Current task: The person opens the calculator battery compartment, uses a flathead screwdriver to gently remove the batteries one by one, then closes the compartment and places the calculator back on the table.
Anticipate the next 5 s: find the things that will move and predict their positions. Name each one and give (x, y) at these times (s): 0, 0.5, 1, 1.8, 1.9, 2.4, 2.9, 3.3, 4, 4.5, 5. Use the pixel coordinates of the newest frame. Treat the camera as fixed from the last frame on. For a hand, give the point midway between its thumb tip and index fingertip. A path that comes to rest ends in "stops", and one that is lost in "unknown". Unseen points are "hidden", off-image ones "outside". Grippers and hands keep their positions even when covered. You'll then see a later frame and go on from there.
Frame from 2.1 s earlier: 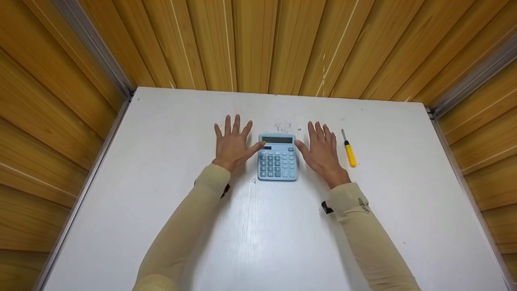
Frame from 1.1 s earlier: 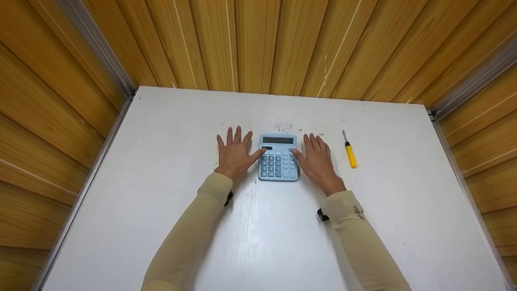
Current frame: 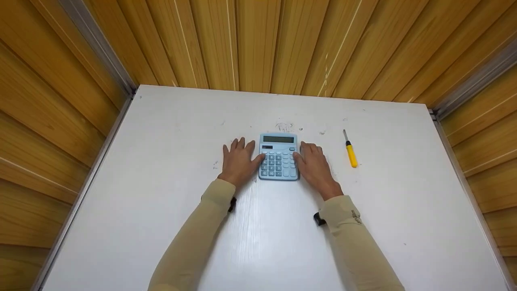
light blue calculator: (279, 157) (279, 157) (279, 156) (279, 153) (279, 152) (281, 155) (280, 160) (280, 160) (282, 152) (283, 145) (286, 144)
left hand: (263, 150) (265, 152) (267, 154) (268, 150) (269, 149) (268, 146) (266, 145) (266, 142) (271, 137) (273, 137) (277, 141)

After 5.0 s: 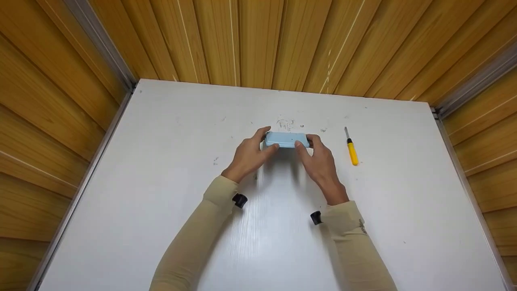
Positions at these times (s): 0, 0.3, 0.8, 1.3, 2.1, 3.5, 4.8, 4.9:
left hand: (278, 138) (279, 141) (280, 145) (280, 149) (277, 153) (273, 149) unknown

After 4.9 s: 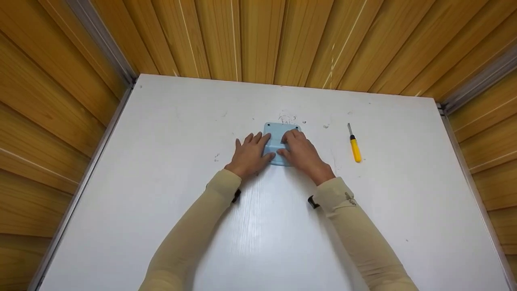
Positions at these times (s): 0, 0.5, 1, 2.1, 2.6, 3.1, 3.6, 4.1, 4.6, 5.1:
light blue battery cover: (280, 146) (280, 146) (280, 146) (284, 147) (292, 144) (302, 144) (309, 146) (313, 150) stops
right hand: (285, 149) (285, 148) (286, 148) (289, 144) (298, 142) (308, 140) (315, 143) (319, 147) stops

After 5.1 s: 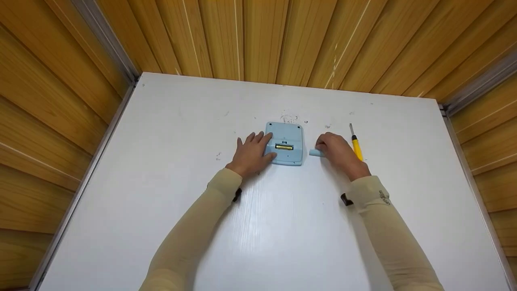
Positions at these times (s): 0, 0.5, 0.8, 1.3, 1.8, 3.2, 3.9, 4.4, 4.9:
yellow-handled screwdriver: (355, 144) (355, 144) (355, 144) (355, 144) (355, 144) (356, 144) (356, 143) (357, 139) (359, 133)
right hand: (322, 150) (322, 150) (321, 150) (320, 149) (322, 148) (362, 149) (366, 155) (367, 146) (369, 133)

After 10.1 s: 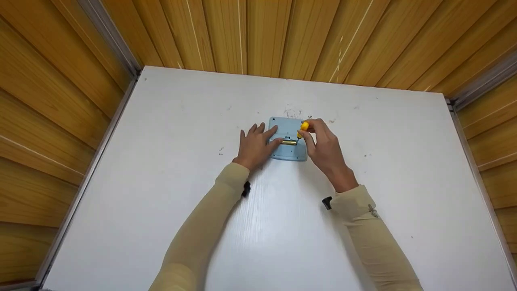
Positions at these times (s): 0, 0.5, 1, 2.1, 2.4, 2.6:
yellow-handled screwdriver: (301, 132) (303, 132) (318, 132) (320, 132) (324, 130) hidden
right hand: (305, 131) (308, 130) (331, 128) (335, 128) (338, 127) unknown

